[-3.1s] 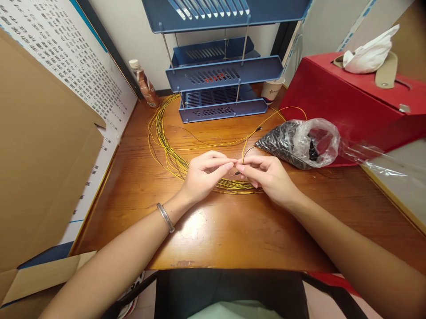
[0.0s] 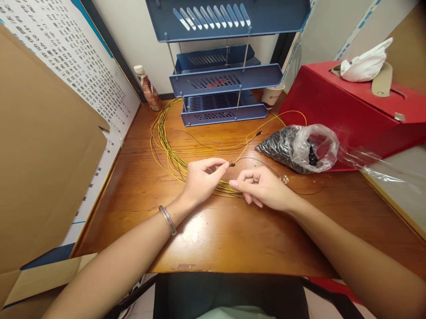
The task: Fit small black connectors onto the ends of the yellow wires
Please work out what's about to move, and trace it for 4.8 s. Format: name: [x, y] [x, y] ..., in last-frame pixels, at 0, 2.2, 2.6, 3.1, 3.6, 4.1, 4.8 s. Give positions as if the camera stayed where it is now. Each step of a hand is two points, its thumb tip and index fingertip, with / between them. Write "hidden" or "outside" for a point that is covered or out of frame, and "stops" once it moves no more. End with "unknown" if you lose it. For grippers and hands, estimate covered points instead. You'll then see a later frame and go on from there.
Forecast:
single yellow wire: [272, 120] [261, 118] [262, 119] [265, 119] [268, 119] [268, 117] [269, 114]
thin black wire: [270, 167] [267, 173] [268, 174] [261, 178] [293, 188] [243, 152] hidden
right hand: [226, 183]/[239, 192] [280, 72]/[287, 75] [282, 70]/[291, 77] [249, 136]/[256, 141] [228, 174]/[228, 164] [248, 145]/[251, 154] unknown

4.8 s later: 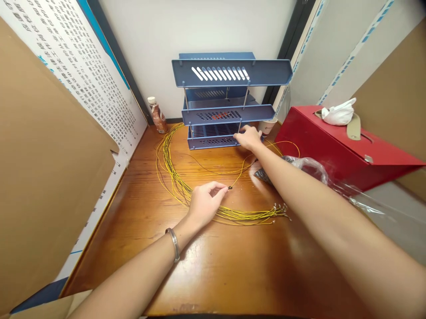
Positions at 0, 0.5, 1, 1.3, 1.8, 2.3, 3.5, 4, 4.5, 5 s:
single yellow wire: [268, 147] [265, 146] [264, 146] [247, 168] [265, 147] [265, 147] [266, 148] [269, 150] stops
thin black wire: hidden hidden hidden [240, 161] [242, 160] [242, 161] [243, 161] [246, 160] stops
red box with beige handle: [336, 149] [336, 149] [336, 149] [336, 149] [329, 150] [327, 150] [333, 150] stops

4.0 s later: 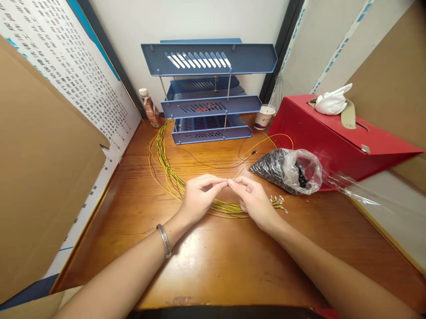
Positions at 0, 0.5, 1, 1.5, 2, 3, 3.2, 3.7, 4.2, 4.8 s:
small black connector: [228, 182] [229, 184] [229, 183] [230, 184] [238, 178] [233, 184] [232, 184] [231, 185] [231, 184] [225, 185]
single yellow wire: [263, 141] [263, 143] [261, 144] [261, 145] [264, 145] [262, 148] [258, 143] [259, 142] [266, 157] [259, 175]
thin black wire: [240, 152] [242, 152] [243, 152] [246, 156] [256, 154] [254, 164] [253, 163] [256, 162] [259, 171] [253, 181]
left hand: [227, 184]/[229, 184] [224, 182]/[225, 186] [225, 185]/[225, 188] [227, 186]/[226, 186] [225, 181]/[223, 182] [224, 181]/[219, 188] [228, 180]/[222, 187] [219, 175]/[218, 196] [218, 172]/[219, 193] [224, 177]/[223, 195]
right hand: [227, 180]/[231, 188] [230, 181]/[233, 188] [229, 183]/[230, 182] [233, 184]/[232, 183] [239, 179]/[239, 177] [236, 187]/[233, 186] [235, 187]/[233, 186] [234, 188]/[232, 187] [233, 188]/[231, 187] [228, 189]/[227, 188]

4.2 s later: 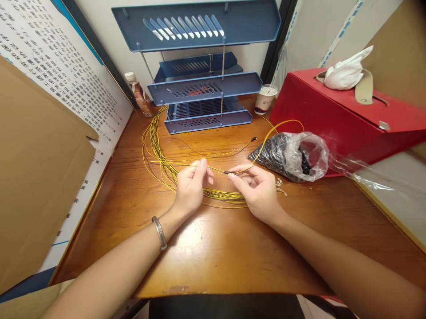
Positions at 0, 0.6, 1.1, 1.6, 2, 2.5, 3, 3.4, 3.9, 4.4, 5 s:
small black connector: [226, 173] [221, 174] [220, 181] [223, 183] [221, 182] [222, 182] [222, 182] [222, 183] [222, 182] [222, 180] [223, 173]
single yellow wire: [264, 142] [256, 162] [270, 180] [268, 175] [267, 176] [267, 172] [263, 176] [256, 186] [247, 183] [238, 181] [233, 174]
thin black wire: [256, 158] [250, 168] [251, 184] [249, 183] [248, 180] [247, 177] [246, 179] [246, 181] [247, 180] [246, 178] [242, 170]
left hand: [210, 160]/[214, 182] [219, 166]/[218, 185] [194, 160]/[193, 174] [224, 172]/[217, 194] [205, 159]/[203, 184] [220, 167]/[212, 190] [211, 161]/[203, 184] [216, 162]/[206, 184] [204, 153]/[198, 176] [217, 163]/[207, 191] [215, 162]/[214, 187]
right hand: [229, 177]/[227, 176] [223, 179]/[222, 177] [222, 185]/[224, 186] [223, 186]/[225, 187] [222, 186]/[224, 186] [223, 186]/[225, 187] [223, 186]/[225, 187] [223, 185]/[225, 186] [223, 186]/[225, 186] [223, 183]/[225, 183] [224, 174]/[226, 173]

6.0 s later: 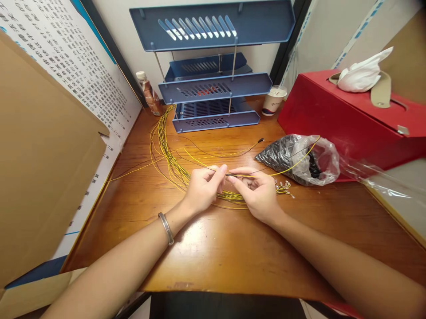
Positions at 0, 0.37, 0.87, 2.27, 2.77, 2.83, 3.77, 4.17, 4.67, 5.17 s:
single yellow wire: [213, 170] [199, 163] [204, 164] [198, 154] [190, 153] [190, 153] [195, 154] [194, 153] [190, 151] [207, 144]
thin black wire: [245, 175] [242, 176] [241, 176] [207, 161] [199, 159] [199, 159] [207, 163] stops
left hand: [227, 165]/[223, 188] [219, 156]/[221, 178] [227, 161]/[223, 180] [223, 160]/[222, 180] [214, 153]/[214, 174] [214, 154]/[215, 174] [228, 166]/[225, 187] [225, 163]/[223, 184] [220, 158]/[219, 178] [230, 166]/[225, 181]

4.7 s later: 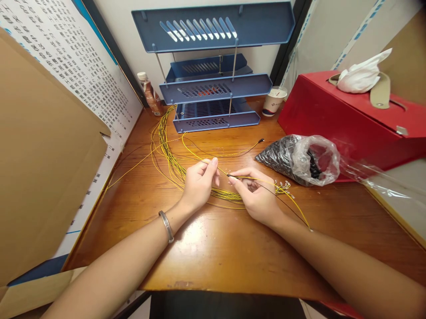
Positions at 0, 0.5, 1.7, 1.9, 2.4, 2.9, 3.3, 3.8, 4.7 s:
single yellow wire: [190, 152] [207, 144] [210, 145] [215, 145] [207, 145] [212, 144] stops
left hand: [220, 158]/[219, 178] [230, 166]/[225, 181] [229, 166]/[225, 179] [231, 169]/[230, 185] [219, 159]/[219, 178] [229, 167]/[226, 172] [229, 173]/[229, 172] stops

